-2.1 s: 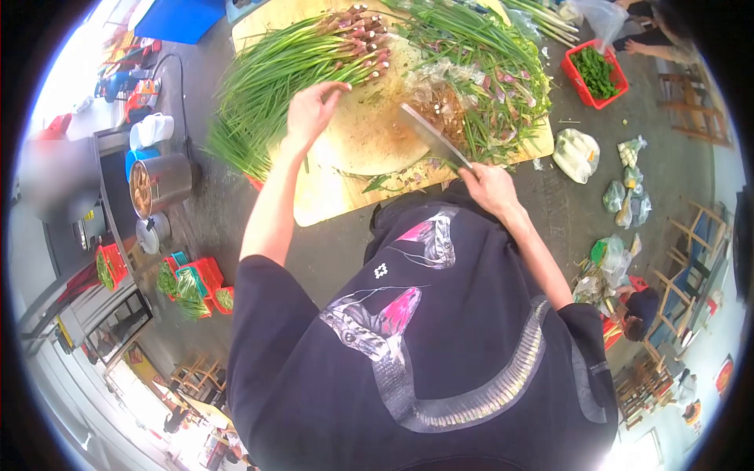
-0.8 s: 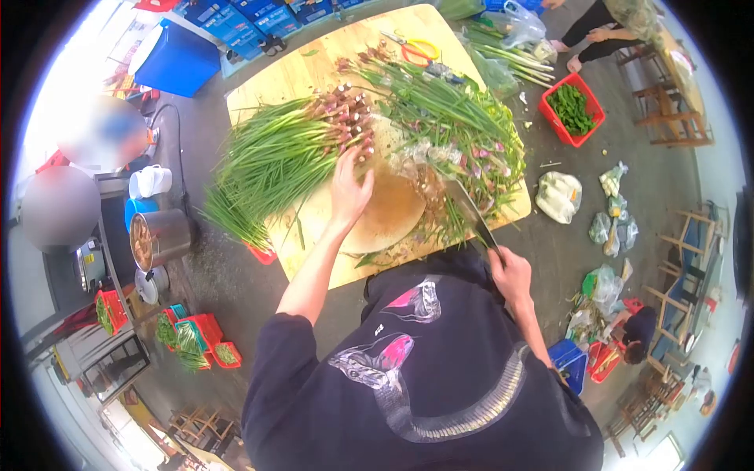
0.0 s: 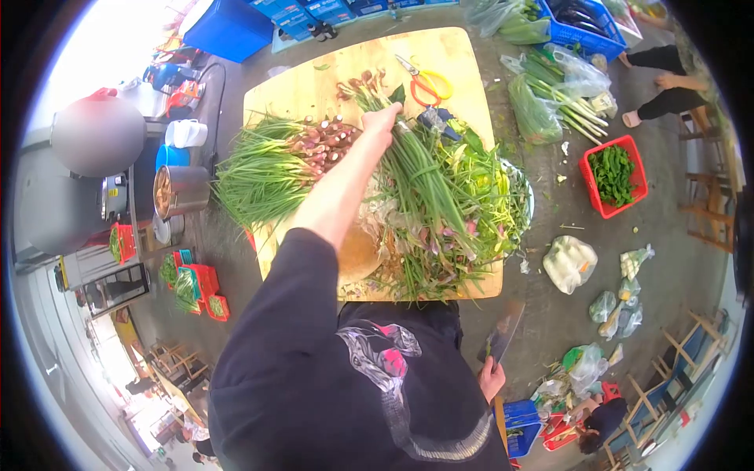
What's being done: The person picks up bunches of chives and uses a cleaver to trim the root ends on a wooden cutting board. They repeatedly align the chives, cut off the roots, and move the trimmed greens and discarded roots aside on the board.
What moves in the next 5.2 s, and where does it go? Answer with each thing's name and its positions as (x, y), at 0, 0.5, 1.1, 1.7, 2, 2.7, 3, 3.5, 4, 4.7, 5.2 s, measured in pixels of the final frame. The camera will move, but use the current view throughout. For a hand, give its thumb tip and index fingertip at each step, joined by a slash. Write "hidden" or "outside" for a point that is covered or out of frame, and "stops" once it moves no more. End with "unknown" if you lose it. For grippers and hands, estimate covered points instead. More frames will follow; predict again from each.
steel cleaver: (503, 333) (514, 321) (470, 365) (470, 325) (390, 251) (295, 240) (295, 244) (294, 245) (288, 242) (268, 246) (269, 245)
bunch of chives with purple bulbs: (412, 159) (300, 220) (284, 242) (281, 259) (283, 264) (288, 263) (288, 262) (288, 261) (286, 262) (277, 259) (279, 259)
left hand: (401, 105)/(389, 109) (302, 242)/(301, 198) (313, 251)/(309, 235) (303, 268)/(302, 258) (310, 271)/(305, 264) (306, 270)/(304, 267) (306, 269)/(303, 266) (308, 266)/(304, 264) (307, 267)/(304, 263) (294, 263)/(297, 262) (296, 260)/(301, 259)
right hand: (491, 357)/(487, 363) (503, 341)/(495, 350) (455, 380)/(448, 387) (457, 354)/(453, 358) (405, 296)/(410, 289) (325, 259)/(331, 252) (325, 260)/(331, 255) (324, 261)/(329, 256) (316, 259)/(321, 253) (289, 259)/(295, 254) (286, 258)/(293, 254)

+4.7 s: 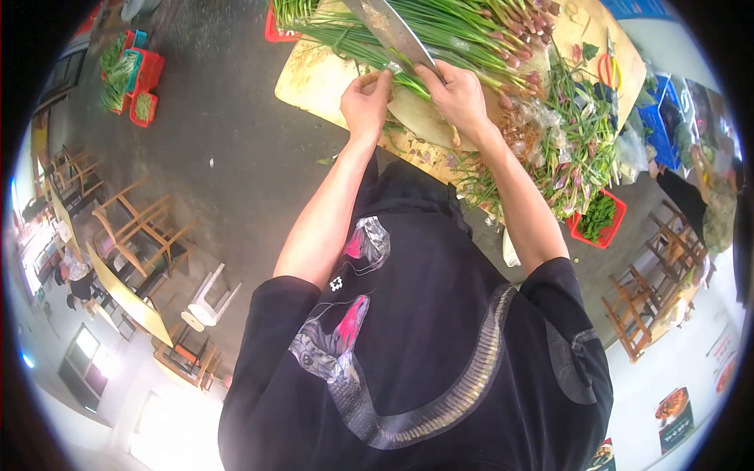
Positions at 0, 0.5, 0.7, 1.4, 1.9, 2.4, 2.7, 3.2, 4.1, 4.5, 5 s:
steel cleaver: (394, 32) (390, 32) (384, 34) (372, 33) (361, 31) (463, 54) (503, 115) (533, 175) (513, 247) (483, 178) (477, 169)
bunch of chives with purple bulbs: (375, 57) (373, 57) (372, 57) (368, 56) (366, 56) (384, 65) (394, 71) (401, 76) (399, 62) (406, 60) (412, 59)
left hand: (390, 76)/(382, 78) (392, 75)/(389, 78) (392, 76)/(389, 78) (391, 72)/(390, 79) (392, 74)/(390, 79) (373, 80)/(376, 78) (446, 108)/(444, 92) (449, 111)/(447, 105) (444, 104)/(452, 90) (460, 100)/(460, 91) (469, 106)/(471, 94)
right hand: (420, 69)/(422, 70) (412, 65)/(415, 67) (409, 67)/(412, 65) (403, 66)/(405, 63) (392, 59)/(395, 58) (479, 110)/(480, 110) (503, 168)/(500, 174) (512, 224)/(506, 225) (481, 277)/(473, 275) (472, 221)/(461, 234) (467, 202)/(456, 211)

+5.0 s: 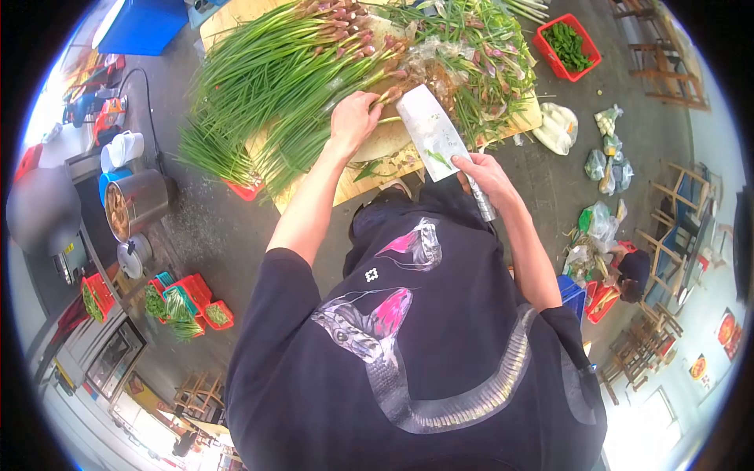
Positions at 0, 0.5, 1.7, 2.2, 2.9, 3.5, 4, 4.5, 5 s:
steel cleaver: (432, 133) (430, 132) (421, 129) (428, 123) (488, 132) (480, 134) (467, 132) (428, 141) (410, 145)
bunch of chives with purple bulbs: (324, 125) (322, 119) (314, 116) (321, 118) (320, 109) (318, 131) stops
left hand: (382, 107)/(375, 99) (379, 104)/(372, 102) (367, 80)/(356, 82) (373, 111)/(357, 100) (344, 112)/(338, 91) (355, 154)/(349, 141) (340, 132)/(337, 126) (332, 177)/(330, 177) (325, 185)/(324, 183)
right hand: (452, 158)/(454, 171) (452, 155)/(457, 169) (443, 153)/(449, 168) (451, 147)/(455, 162) (503, 167)/(502, 184) (498, 168)/(500, 186) (491, 170)/(495, 188) (464, 174)/(478, 184) (447, 171)/(457, 174)

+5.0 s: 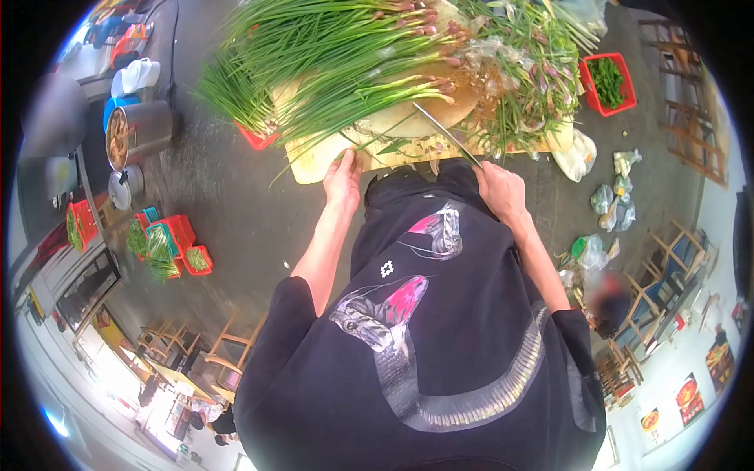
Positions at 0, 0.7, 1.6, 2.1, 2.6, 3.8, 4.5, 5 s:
steel cleaver: (447, 134) (513, 154) (523, 161) (521, 164) (456, 138) (499, 126) (456, 72) (398, 58)
small bunch of chives with purple bulbs: (371, 74) (371, 74) (377, 65) (371, 63) (301, 50) (361, 115) stops
left hand: (347, 151)/(346, 149) (207, 116)/(209, 114) (424, 72)/(424, 57) (413, 54)/(410, 45) (318, 16)/(318, 7) (409, 104)/(407, 92) (389, 110)/(377, 100) (387, 107)/(356, 110)
right hand: (477, 169)/(485, 175) (523, 195)/(525, 201) (528, 203)/(529, 204) (527, 206)/(527, 206) (488, 171)/(495, 177) (518, 166)/(521, 176) (496, 108)/(493, 108) (448, 80)/(448, 84)

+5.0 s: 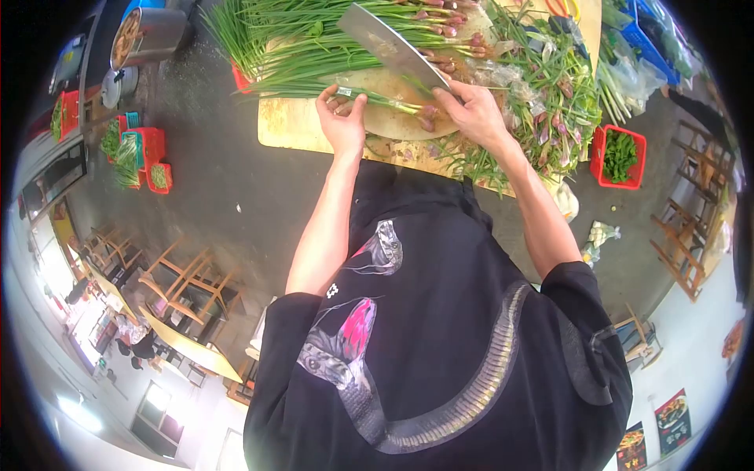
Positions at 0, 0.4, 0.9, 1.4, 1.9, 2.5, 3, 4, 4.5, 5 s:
steel cleaver: (394, 51) (349, 63) (351, 70) (339, 67) (335, 56) (302, 61) (297, 64) (439, 46) (506, 126) (479, 166)
small bunch of chives with purple bulbs: (348, 92) (329, 83) (331, 85) (332, 87) (330, 84) (325, 87) (322, 87) (334, 89) (353, 83) (346, 98)
left hand: (366, 95)/(335, 88) (347, 91)/(318, 88) (359, 95)/(324, 87) (360, 99)/(326, 89) (360, 96)/(324, 93) (337, 92)/(331, 97) (338, 93)/(336, 97) (365, 106)/(363, 81) (385, 85)/(393, 72) (408, 131)/(417, 120)
right hand: (436, 92)/(437, 95) (401, 93)/(404, 95) (404, 98)/(404, 93) (392, 92)/(398, 97) (383, 86)/(382, 85) (343, 78)/(348, 77) (341, 80)/(344, 76) (466, 99)/(469, 113) (510, 179)/(505, 195) (472, 220)/(468, 224)

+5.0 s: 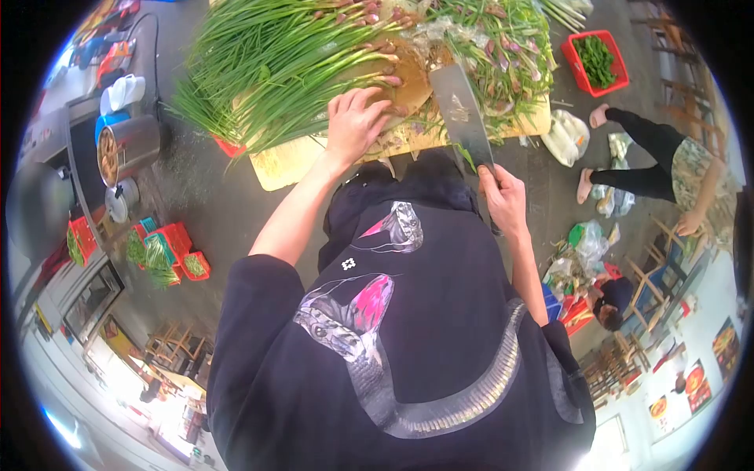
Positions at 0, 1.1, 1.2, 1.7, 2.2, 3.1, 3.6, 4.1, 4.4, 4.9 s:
steel cleaver: (462, 118) (418, 127) (420, 128) (418, 129) (447, 122) (445, 132) (451, 132) (453, 134) stops
small bunch of chives with purple bulbs: (316, 115) (318, 121) (317, 121) (317, 123) (311, 138) (323, 104) (335, 102) (334, 102) (345, 88) (348, 91)
left hand: (384, 118)/(387, 104) (387, 114)/(383, 110) (386, 115)/(383, 111) (387, 114)/(382, 110) (374, 119)/(369, 111) (388, 79)/(398, 66) (387, 74)/(388, 61) (387, 91)/(376, 82) (383, 91)/(383, 79) (388, 86)/(377, 59)
right hand: (481, 169)/(481, 177) (445, 175)/(450, 175) (444, 176)/(451, 178) (443, 178)/(452, 183) (462, 170)/(467, 175) (459, 181)/(462, 185) (464, 180)/(466, 184) stops

